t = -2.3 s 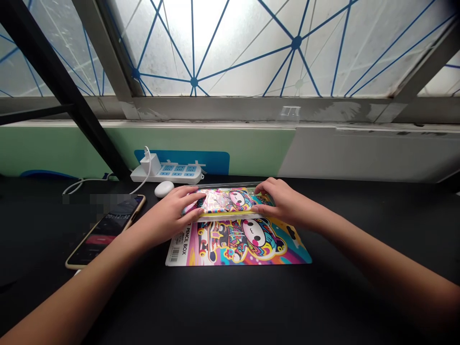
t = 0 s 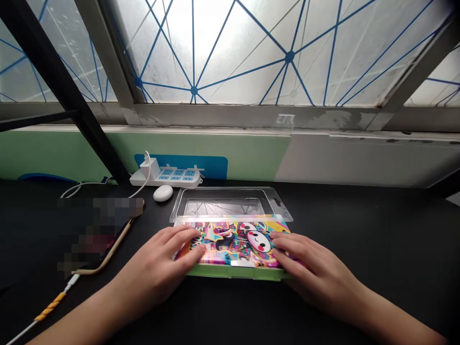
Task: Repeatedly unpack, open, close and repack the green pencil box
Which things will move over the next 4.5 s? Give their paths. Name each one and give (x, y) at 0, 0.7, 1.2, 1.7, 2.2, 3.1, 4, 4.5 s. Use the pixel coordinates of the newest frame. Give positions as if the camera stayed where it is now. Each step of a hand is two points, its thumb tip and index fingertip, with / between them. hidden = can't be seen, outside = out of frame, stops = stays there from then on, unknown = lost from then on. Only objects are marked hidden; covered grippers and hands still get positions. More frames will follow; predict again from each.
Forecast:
green pencil box with cartoon lids: (236, 253) (245, 261) (251, 264) (248, 257) (244, 250) (236, 248) (236, 250) (236, 255)
left hand: (182, 259)/(208, 252) (177, 280)/(187, 222) (178, 288)/(184, 215) (182, 270)/(192, 239) (189, 267)/(194, 227) (186, 273)/(184, 225) (184, 275)/(178, 211) (167, 261)/(193, 230)
right hand: (287, 269)/(268, 262) (288, 230)/(283, 237) (296, 232)/(283, 233) (293, 266)/(279, 238) (283, 242)/(277, 222) (253, 238)/(243, 230) (242, 229)/(237, 229) (256, 294)/(260, 313)

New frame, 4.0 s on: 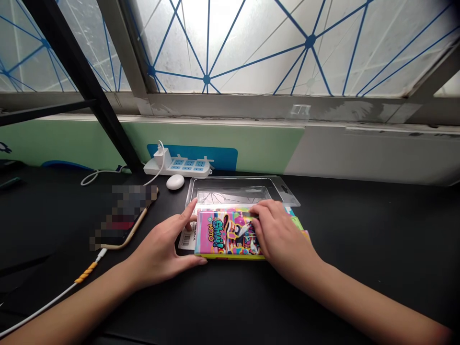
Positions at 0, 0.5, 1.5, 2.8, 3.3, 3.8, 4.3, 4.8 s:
green pencil box with cartoon lids: (249, 236) (251, 239) (255, 238) (233, 186) (236, 190) stops
colorful printed backing card: (190, 235) (190, 235) (190, 235) (190, 235) (190, 235) (246, 229) (262, 251) (268, 265)
left hand: (199, 256)/(195, 199) (188, 240)/(208, 216) (184, 232)/(204, 215) (206, 193)/(197, 173) (213, 210)/(208, 186) (197, 201)/(211, 187) stops
right hand: (255, 217)/(249, 217) (271, 272)/(274, 287) (327, 259)/(291, 215) (266, 202)/(257, 177) (268, 226)/(260, 220) (258, 290)/(237, 231) (253, 249)/(253, 227) (260, 234)/(269, 233)

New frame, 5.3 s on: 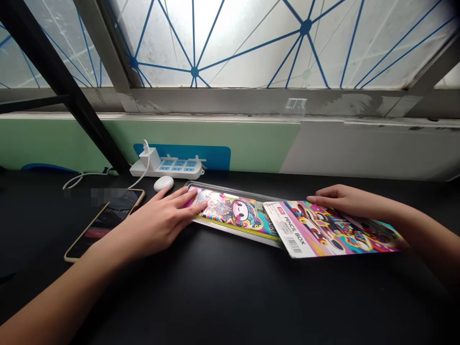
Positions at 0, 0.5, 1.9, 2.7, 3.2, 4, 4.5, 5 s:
colorful printed backing card: (331, 228) (330, 240) (337, 225) (335, 240) (307, 233) (259, 224) (255, 225) (254, 225)
left hand: (190, 217)/(208, 205) (205, 231)/(215, 202) (200, 223)/(215, 204) (167, 187)/(197, 174) (158, 185)/(191, 170) (186, 183)/(189, 176) (194, 185)/(193, 174) (197, 198)/(194, 178)
right hand: (307, 203)/(324, 214) (293, 213)/(303, 220) (305, 202)/(313, 208) (298, 223)/(293, 212) (269, 215)/(268, 195) (248, 208)/(250, 182) (304, 189)/(290, 191) (291, 202)/(287, 200)

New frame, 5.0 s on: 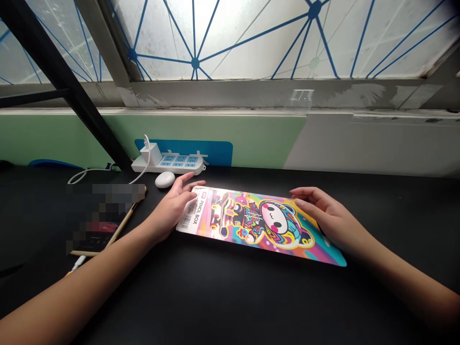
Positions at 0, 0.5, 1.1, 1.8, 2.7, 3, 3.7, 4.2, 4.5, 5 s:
green pencil box with cartoon lids: hidden hidden (259, 196) (243, 213) (250, 211) (251, 209) (248, 218) hidden hidden hidden
clear plastic blister tray: hidden hidden (260, 198) (247, 217) (253, 211) (253, 209) (247, 219) hidden hidden hidden
colorful printed backing card: (256, 221) (256, 224) (261, 211) (248, 239) (255, 188) (258, 186) (249, 202) (245, 206) (246, 206) (263, 208)
left hand: (198, 194)/(196, 174) (198, 188)/(195, 176) (185, 179)/(190, 173) (206, 231)/(208, 190) (214, 223)/(220, 187) (205, 206)/(192, 163) (203, 213)/(210, 205) (199, 204)/(200, 194) (191, 196)/(190, 177) (203, 197)/(196, 175)
right hand: (295, 198)/(291, 196) (292, 208)/(293, 203) (308, 219)/(327, 217) (286, 241)/(276, 211) (299, 207)/(297, 183) (301, 208)/(302, 182) (300, 223)/(292, 205) (300, 227)/(281, 211) (289, 235)/(277, 210) (222, 245)/(215, 208)

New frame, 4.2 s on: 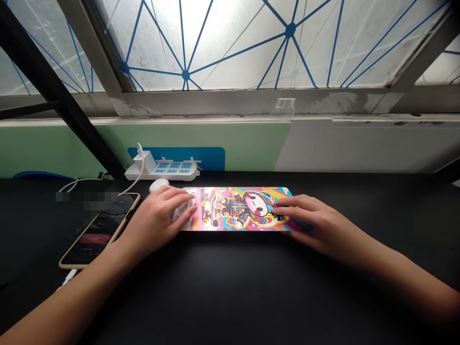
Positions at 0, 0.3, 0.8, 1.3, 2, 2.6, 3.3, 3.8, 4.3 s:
green pencil box with cartoon lids: hidden hidden hidden hidden (203, 208) (211, 203) (219, 203) (227, 202) (227, 200)
clear plastic blister tray: hidden hidden hidden hidden (193, 209) (215, 204) (229, 205) (234, 204) (231, 201)
colorful printed backing card: (237, 209) (238, 208) (255, 209) (254, 208) (278, 209) (298, 215) (301, 215) (347, 211) (304, 289)
left hand: (192, 209)/(193, 199) (184, 201)/(184, 183) (197, 202)/(190, 180) (196, 199)/(189, 183) (196, 199)/(192, 189) (183, 193)/(175, 189) (212, 223)/(215, 196) (201, 214)/(213, 195) (213, 213)/(218, 195)
right hand: (289, 225)/(271, 212) (280, 234)/(267, 210) (217, 248)/(209, 212) (200, 244)/(193, 205) (230, 247)/(215, 208) (280, 227)/(257, 211) (265, 224)/(247, 207) (313, 217)/(276, 206) (253, 306)/(224, 281)

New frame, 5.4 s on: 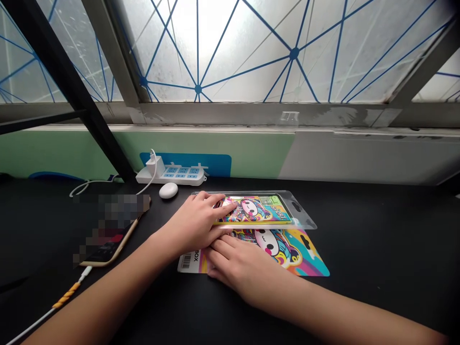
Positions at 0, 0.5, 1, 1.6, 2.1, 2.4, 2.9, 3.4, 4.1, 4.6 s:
green pencil box with cartoon lids: (246, 209) (244, 207) (245, 208) (248, 211) (245, 201) (257, 251) (257, 271) (266, 284) (270, 272) (267, 278)
left hand: (228, 227)/(237, 205) (229, 216)/(234, 202) (229, 216)/(230, 197) (223, 210)/(220, 182) (216, 207)/(216, 190) (200, 251)/(218, 246) (200, 295)/(216, 244) (202, 299)/(196, 217) (209, 265)/(212, 239) (211, 270)/(215, 240)
right hand: (208, 270)/(208, 261) (261, 203)/(263, 200) (262, 213)/(266, 200) (265, 217)/(274, 201) (275, 207)/(276, 198) unknown

